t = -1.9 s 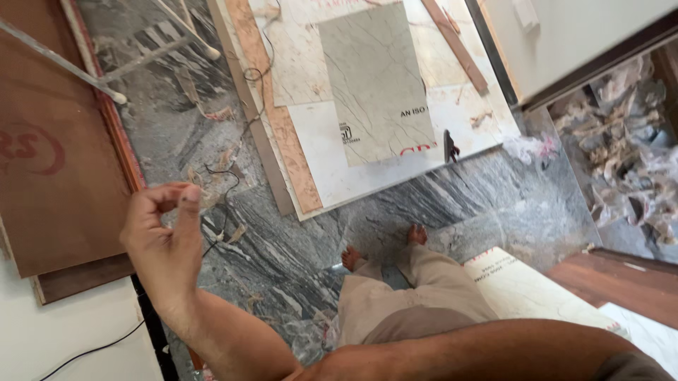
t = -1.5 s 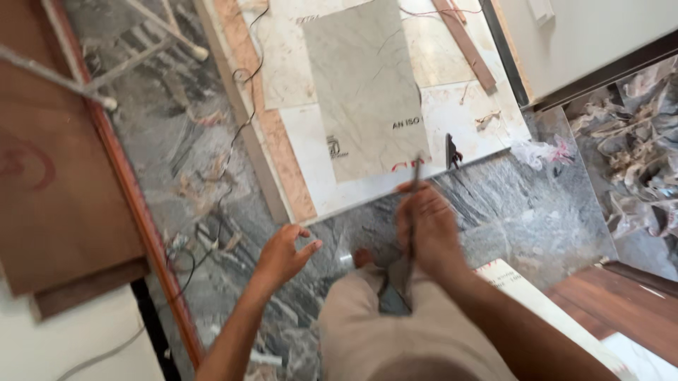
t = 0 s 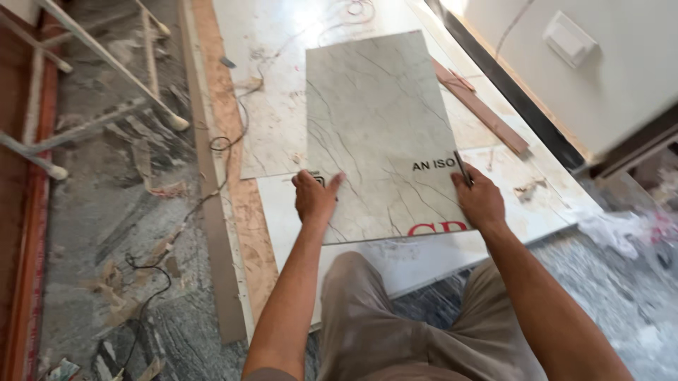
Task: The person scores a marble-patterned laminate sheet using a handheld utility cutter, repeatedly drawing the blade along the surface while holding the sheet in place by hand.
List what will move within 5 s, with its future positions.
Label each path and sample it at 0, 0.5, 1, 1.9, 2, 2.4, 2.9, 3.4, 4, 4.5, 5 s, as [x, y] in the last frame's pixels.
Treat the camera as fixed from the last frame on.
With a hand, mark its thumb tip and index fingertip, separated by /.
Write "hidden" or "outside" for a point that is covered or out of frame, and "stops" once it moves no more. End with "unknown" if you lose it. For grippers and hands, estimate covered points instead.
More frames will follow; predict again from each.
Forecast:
marble-patterned laminate panel: [379, 138] [382, 150] [391, 155] [378, 148] [378, 148] [402, 130] [378, 168] [342, 156] [360, 149] [367, 143] [359, 144]
long flat metal file: [464, 171] [469, 180] [465, 167] [493, 231] [503, 232] [522, 290] hidden hidden hidden hidden hidden
left hand: [343, 172]/[302, 170] [273, 145]/[233, 119] [263, 147]/[235, 130] [317, 187]/[310, 171] [345, 196]/[329, 176] [370, 206]/[346, 177] [296, 231]/[253, 229] [302, 251]/[285, 254] [324, 275]/[292, 255] [316, 273]/[296, 262] [315, 277]/[295, 262]
right hand: [453, 174]/[458, 167] [456, 181]/[461, 171] [454, 172]/[460, 165] [486, 199]/[490, 192] [498, 204]/[496, 199] [512, 286]/[516, 304] [483, 286]/[490, 294] [480, 305]/[496, 295] [509, 278]/[516, 277] [457, 252]/[465, 234] [463, 252]/[469, 236]

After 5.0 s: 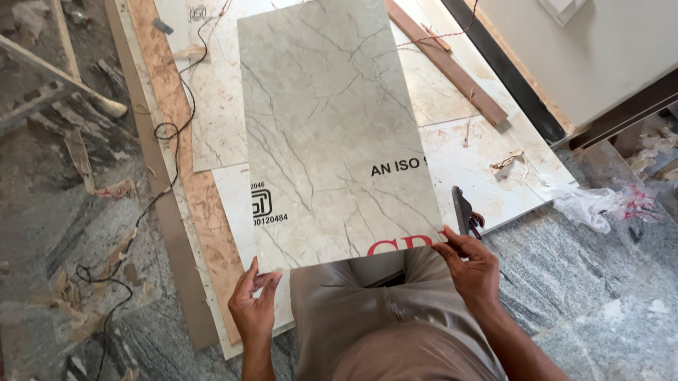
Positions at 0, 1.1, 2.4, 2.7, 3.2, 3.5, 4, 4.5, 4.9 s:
marble-patterned laminate panel: [331, 132] [329, 131] [325, 120] [322, 111] [323, 112] [323, 116] [324, 121] [329, 113] [329, 117]
small black hand plane: [465, 213] [465, 213] [484, 242] [456, 225] [438, 209] [463, 257] [446, 237] [431, 196] [428, 197]
left hand: [278, 276]/[257, 259] [270, 272]/[245, 258] [390, 83]/[357, 58] [404, 111]/[372, 76] [402, 105]/[363, 77] [400, 110]/[362, 82] [396, 112]/[354, 88] [397, 107]/[358, 82] [393, 112]/[356, 89]
right hand: [437, 249]/[444, 231] [455, 247]/[456, 241] [497, 240]/[484, 237] [459, 227]/[454, 223] [443, 206]/[443, 209] [465, 258]/[465, 257] [451, 242]/[455, 244] [438, 198]/[439, 200] [435, 198]/[437, 202]

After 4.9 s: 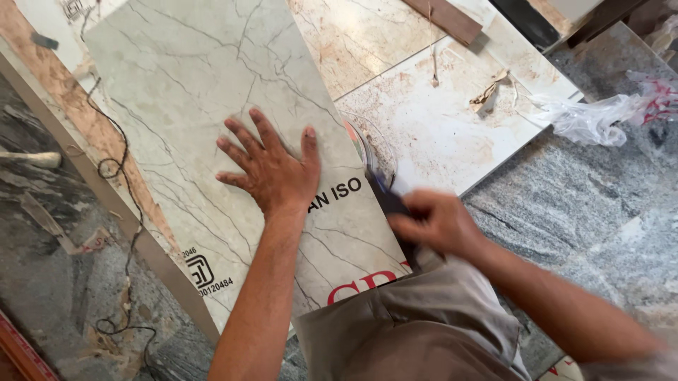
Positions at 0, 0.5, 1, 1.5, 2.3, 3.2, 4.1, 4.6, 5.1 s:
marble-patterned laminate panel: [242, 148] [247, 153] [244, 152] [250, 154] [256, 142] [266, 132] [238, 173] [244, 185] [229, 186]
long flat metal file: hidden [505, 285] [505, 285] [505, 285] [505, 285] [505, 285] [491, 281] [520, 311] outside
small black hand plane: [392, 212] [438, 296] [409, 257] [365, 145] [492, 265] [522, 229] [536, 255] stops
left hand: [311, 131]/[252, 112] [312, 134]/[251, 117] [307, 136]/[247, 116] [309, 147]/[250, 126] [419, 288]/[416, 285] [420, 280]/[426, 273] [387, 271]/[387, 231] [387, 249]/[385, 216] [388, 245]/[380, 209]
right hand: [397, 225]/[403, 218] [437, 310]/[440, 297] [410, 273]/[419, 263] [358, 157]/[361, 152] [490, 257]/[480, 252] [509, 221]/[506, 219] [482, 289]/[506, 284] [497, 286]/[508, 277] [459, 335]/[456, 293]

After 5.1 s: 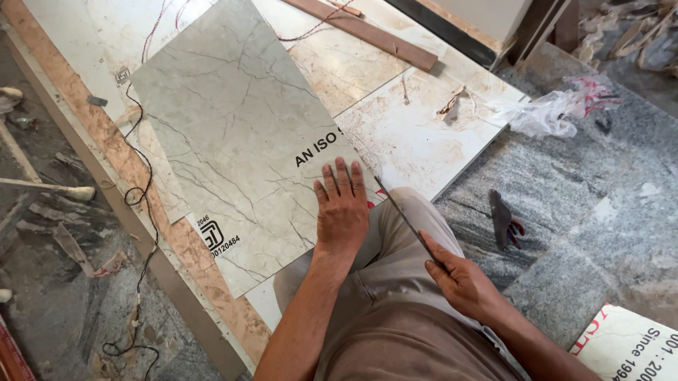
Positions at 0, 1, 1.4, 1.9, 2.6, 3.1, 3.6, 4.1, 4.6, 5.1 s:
marble-patterned laminate panel: [251, 143] [258, 132] [257, 129] [254, 132] [251, 127] [254, 120] [253, 121] [255, 120] stops
long flat metal file: [417, 235] [424, 211] [402, 197] [412, 212] [394, 192] [403, 199] [404, 204] [407, 205] stops
left hand: [365, 198]/[352, 163] [361, 191]/[357, 161] [360, 186]/[358, 157] [361, 189]/[355, 160] [358, 188]/[353, 160] [357, 187]/[353, 157] [352, 193]/[352, 159] [352, 196]/[350, 161] stops
right hand: [426, 262]/[419, 227] [432, 254]/[426, 221] [410, 244]/[407, 205] [413, 249]/[409, 210] [404, 243]/[398, 204] [409, 250]/[404, 210] [412, 259]/[405, 219] [415, 258]/[405, 215] [412, 263]/[407, 221] [412, 266]/[405, 221]

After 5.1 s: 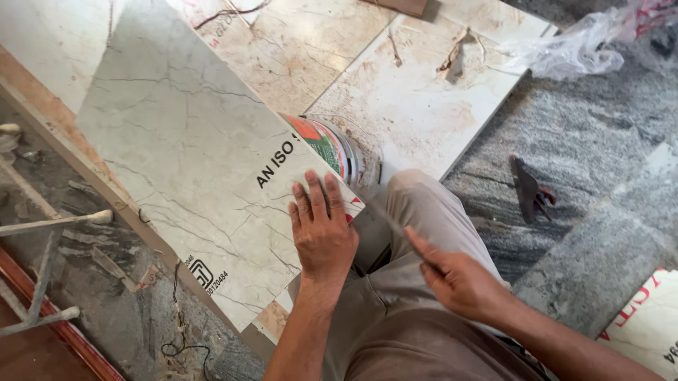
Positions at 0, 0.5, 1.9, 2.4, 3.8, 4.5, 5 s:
marble-patterned laminate panel: [210, 159] [211, 155] [216, 151] [218, 147] [213, 151] [213, 154] [208, 156]
long flat metal file: [397, 228] [400, 230] [374, 220] hidden [445, 188] [387, 214] [354, 188]
left hand: [336, 211]/[326, 175] [335, 210]/[324, 176] [334, 209]/[322, 175] [335, 210]/[322, 175] [358, 201]/[359, 190] [348, 221]/[313, 169] [331, 217]/[317, 175]
right hand: [423, 270]/[404, 221] [421, 271]/[410, 222] [402, 269]/[388, 217] [406, 242]/[399, 195] [458, 229]/[457, 192] [417, 252]/[404, 219] [380, 226]/[370, 188]

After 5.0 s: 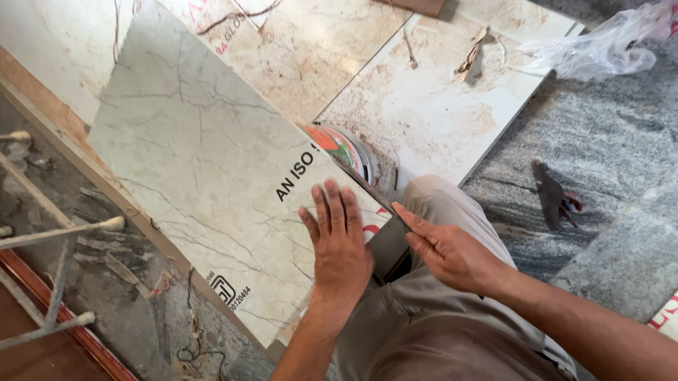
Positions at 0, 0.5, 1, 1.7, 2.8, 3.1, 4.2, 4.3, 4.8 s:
marble-patterned laminate panel: [230, 171] [229, 172] [230, 169] [237, 176] [229, 183] [186, 208] [207, 218] [205, 222] [201, 221]
long flat metal file: [381, 201] [386, 204] [389, 206] [418, 184] [499, 220] [410, 318] [411, 286] [402, 292] [387, 279]
left hand: [357, 231]/[343, 189] [351, 231]/[343, 187] [360, 231]/[343, 187] [365, 228]/[350, 185] [311, 213]/[265, 183] [293, 322]/[245, 272] [271, 261]/[251, 246] [270, 262]/[250, 248] [265, 264]/[251, 249]
right hand: [411, 241]/[397, 200] [424, 254]/[411, 217] [426, 251]/[413, 219] [433, 221]/[421, 185] [530, 258]/[528, 239] [447, 336]/[438, 314] [428, 304]/[449, 295] [419, 308]/[436, 297] [405, 297]/[429, 292]

